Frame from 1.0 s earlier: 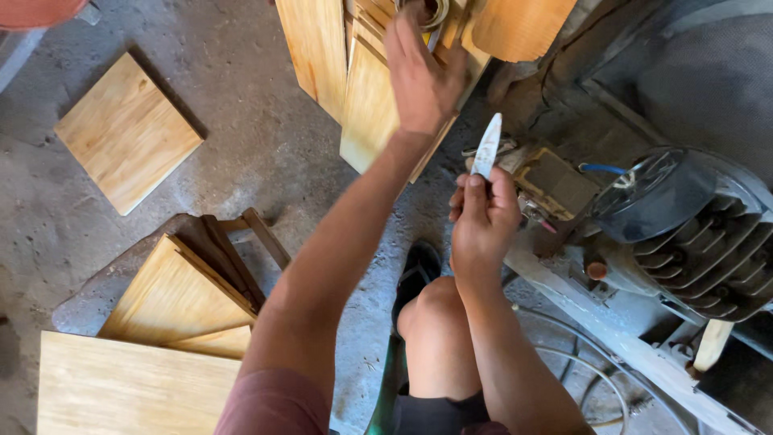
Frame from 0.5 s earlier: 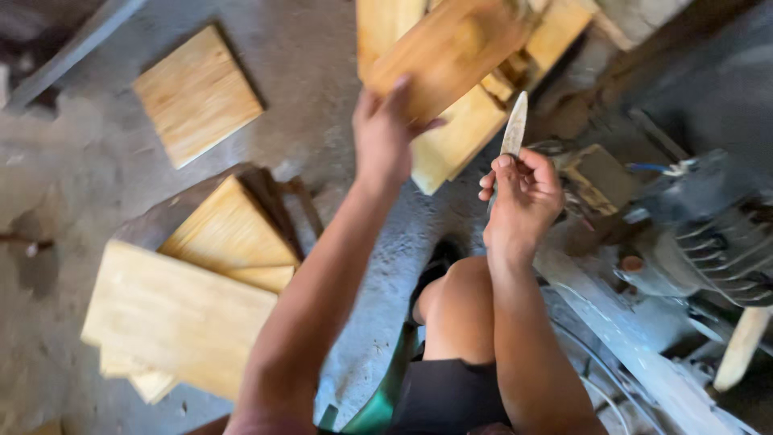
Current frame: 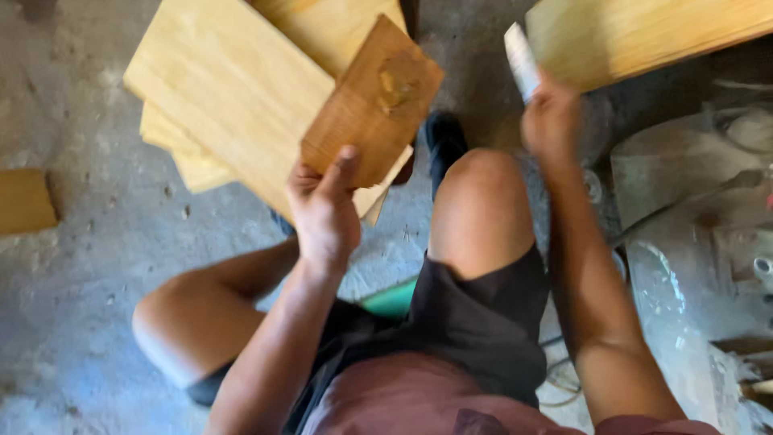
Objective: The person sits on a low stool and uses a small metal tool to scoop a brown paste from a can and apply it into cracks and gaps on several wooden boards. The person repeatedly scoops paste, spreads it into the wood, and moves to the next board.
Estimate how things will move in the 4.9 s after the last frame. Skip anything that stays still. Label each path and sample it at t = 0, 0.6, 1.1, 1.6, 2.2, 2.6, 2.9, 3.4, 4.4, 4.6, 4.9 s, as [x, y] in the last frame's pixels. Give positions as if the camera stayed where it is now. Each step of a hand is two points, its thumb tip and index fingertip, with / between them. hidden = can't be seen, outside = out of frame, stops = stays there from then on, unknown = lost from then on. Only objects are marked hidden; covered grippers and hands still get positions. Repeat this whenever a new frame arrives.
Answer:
small brown wooden palette with paste: [372, 104] [402, 19] [328, 81] [256, 265] [238, 304] [234, 302] [233, 301] [184, 237] hidden hidden hidden
small metal putty knife: [523, 66] [502, 210] [490, 219] [451, 246] [271, 312] [275, 306] [277, 303] [338, 250] [337, 225] [325, 218] [326, 221]
left hand: [348, 156]/[345, 133] [380, 67]/[374, 55] [280, 134]/[281, 112] [246, 290]/[252, 265] [257, 320]/[265, 300] [253, 319]/[258, 300] [253, 318]/[260, 294] [185, 219]/[194, 205] unknown
right hand: [538, 90]/[535, 90] [509, 208]/[510, 185] [542, 180]/[543, 161] [484, 267]/[477, 252] [309, 323]/[283, 318] [312, 322]/[283, 314] [312, 316]/[285, 311] [360, 260]/[349, 249] [363, 226]/[338, 221] [357, 225]/[333, 219] [354, 237]/[335, 226]

